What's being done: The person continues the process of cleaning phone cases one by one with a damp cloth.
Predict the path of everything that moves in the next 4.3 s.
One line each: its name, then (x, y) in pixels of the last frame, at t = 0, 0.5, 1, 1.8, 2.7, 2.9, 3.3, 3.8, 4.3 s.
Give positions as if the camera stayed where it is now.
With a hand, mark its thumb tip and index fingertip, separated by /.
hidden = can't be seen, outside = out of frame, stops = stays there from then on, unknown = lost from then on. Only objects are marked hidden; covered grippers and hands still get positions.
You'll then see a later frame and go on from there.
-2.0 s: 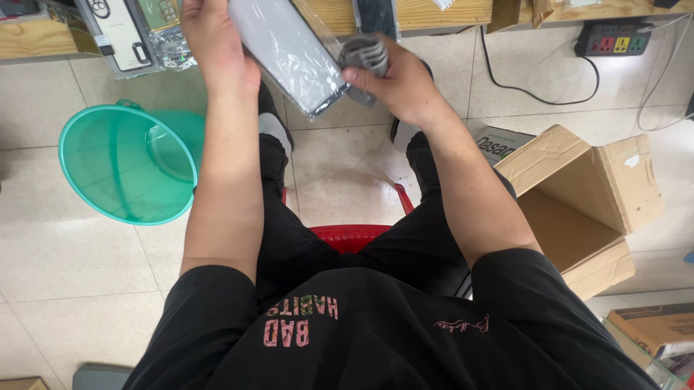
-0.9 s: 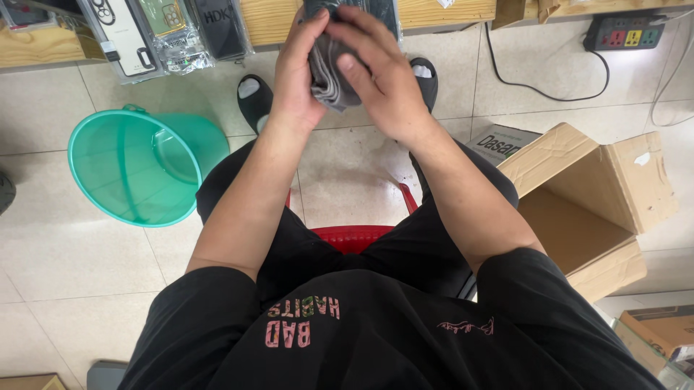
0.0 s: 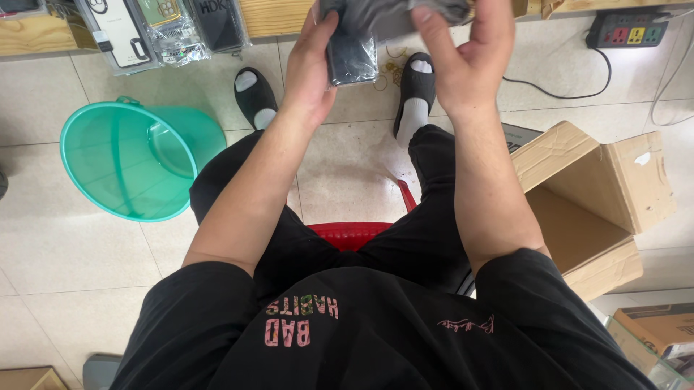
gray cleaning cloth: (403, 13) (340, 47) (333, 56) (315, 60) (351, 61) (347, 60) (307, 82) (320, 58) (364, 35)
dark teal phone case in clear sleeve: (351, 38) (346, 22) (337, 23) (315, 49) (356, 52) (359, 60) (342, 47) (351, 29) (348, 57)
left hand: (335, 22)/outside (313, 11)/(369, 14) (291, 10)/outside (301, 18)/outside (284, 19)/(350, 12) (292, 14)/(364, 8) (267, 21)/(352, 2) (273, 23)/outside (288, 27)/(366, 1)
right hand: (425, 10)/outside (343, 82)/(350, 68) (321, 100)/(329, 19) (318, 94)/(325, 38) (320, 101)/(314, 45) (321, 110)/(303, 51) (294, 143)/(287, 63) (317, 96)/(312, 37) (350, 51)/(352, 2)

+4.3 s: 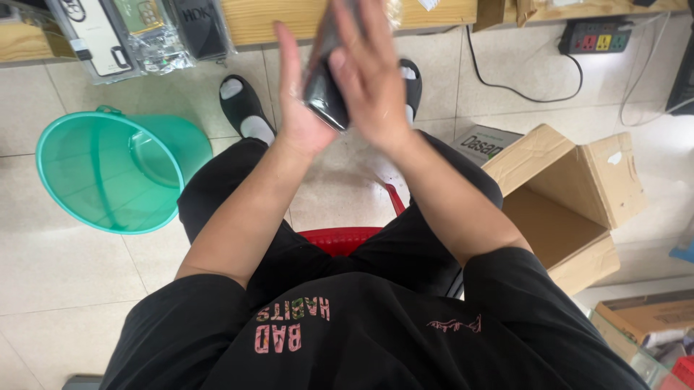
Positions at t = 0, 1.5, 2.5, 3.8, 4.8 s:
gray cleaning cloth: (352, 43) (296, 89) (360, 28) (364, 57) (329, 61)
dark teal phone case in clear sleeve: (338, 65) (321, 45) (359, 106) (333, 73) (273, 56)
left hand: (278, 36)/(354, 11) (247, 21)/(320, 5) (362, 70)/(376, 33) (308, 10)/(320, 7) outside/(212, 5)
right hand: (339, 58)/(340, 11) (291, 128)/(293, 70) (360, 32)/(360, 6) (381, 21)/(367, 10) (299, 88)/(311, 71)

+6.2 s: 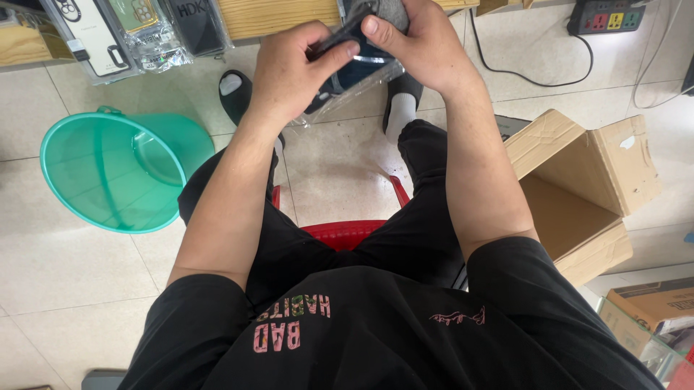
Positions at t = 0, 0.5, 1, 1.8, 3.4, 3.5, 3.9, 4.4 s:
gray cleaning cloth: (390, 15) (372, 18) (423, 11) (399, 19) (417, 10) (437, 8) (430, 12) (422, 17)
dark teal phone case in clear sleeve: (349, 63) (344, 86) (338, 63) (368, 53) (342, 52) (329, 32) (313, 15) (365, 38)
left hand: (357, 52)/(335, 70) (367, 64)/(338, 66) (345, 35)/(327, 41) (352, 44)/(361, 19) (320, 46)/(325, 33) (308, 28)/(309, 19) (296, 9)/outside (325, 36)/(367, 24)
right hand: (368, 27)/(375, 22) (348, 44)/(368, 36) outside outside/(396, 1) outside outside (334, 52)/(337, 3) outside

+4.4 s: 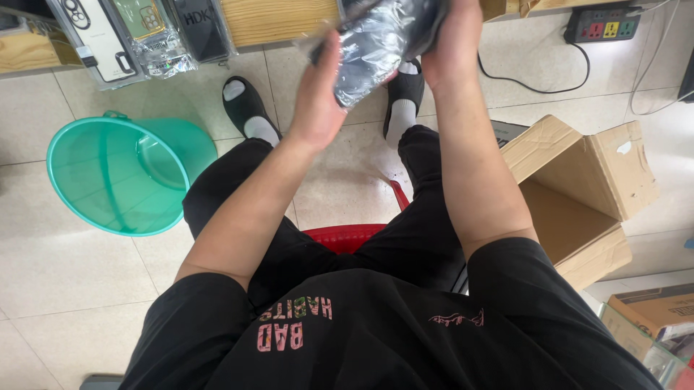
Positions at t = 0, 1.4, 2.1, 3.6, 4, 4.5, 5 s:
gray cleaning cloth: (425, 26) (490, 7) outside (384, 43) (358, 22) (360, 35) (385, 14)
dark teal phone case in clear sleeve: (371, 46) (361, 53) (361, 11) stops
left hand: (333, 43)/(372, 33) (365, 65)/(362, 65) outside/(370, 8) (379, 86)/(372, 74) (362, 35)/(365, 18) (367, 41)/(373, 37) outside/(235, 22)
right hand: outside outside outside (384, 14)/(398, 17) outside outside outside

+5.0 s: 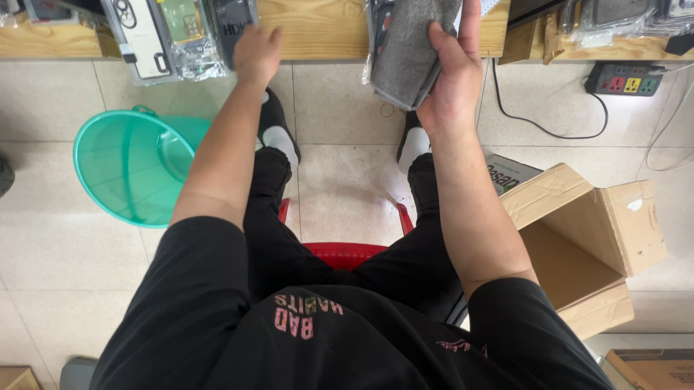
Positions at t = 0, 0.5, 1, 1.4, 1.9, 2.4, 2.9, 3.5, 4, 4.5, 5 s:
gray cleaning cloth: (412, 52) (418, 46) (407, 49) (424, 20) (340, 61) (348, 68) (360, 50) (356, 67) (355, 81) (332, 105) (381, 74)
black HDK phone case in clear sleeve: (234, 26) (234, 26) (241, 30) (314, 59) (324, 38) (321, 38) (329, 36) (342, 39) (363, 60) (356, 55) (373, 100)
left hand: (286, 21)/(269, 39) (268, 62)/(216, 34) (285, 57)/(229, 42) (324, 81)/(313, 72) (309, 38)/(349, 44) (284, 40)/(354, 33) (304, 51)/(356, 18) (304, 41)/(368, 23) (331, 42)/(377, 29) (323, 40)/(368, 41) (373, 78)/(399, 67)
right hand: (433, 36)/outside (429, 41)/outside (420, 47)/outside (420, 45)/outside (361, 103)/(377, 33) (362, 96)/(401, 23) (337, 107)/(357, 54) (356, 95)/(377, 29) (342, 90)/(359, 27) (322, 127)/(343, 57) (393, 55)/(408, 1)

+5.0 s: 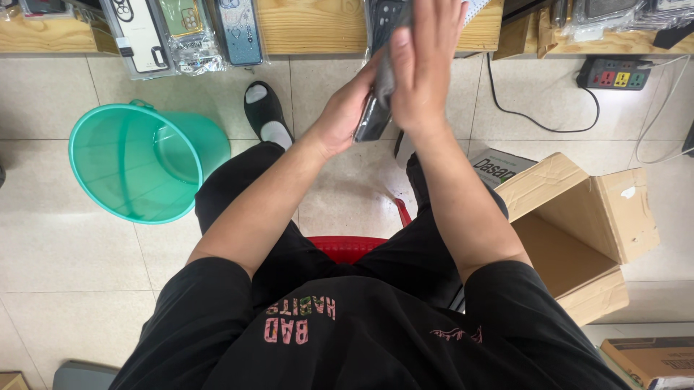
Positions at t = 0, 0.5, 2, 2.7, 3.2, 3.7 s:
gray cleaning cloth: (390, 60) (346, 74) (397, 59) (434, 54) (358, 72) (359, 75)
black HDK phone case in clear sleeve: (382, 87) (353, 52) (374, 73) (373, 94) (352, 87) (323, 55)
left hand: (382, 64)/(407, 54) (295, 29)/(368, 3) (392, 84)/(396, 45) (366, 60)/(373, 54) (341, 32)/(341, 31) (276, 16)/(254, 19)
right hand: (403, 40)/outside (339, 100)/(355, 47) (427, 31)/(415, 12) (458, 26)/(438, 22) (360, 56)/(359, 55) (343, 72)/(361, 68)

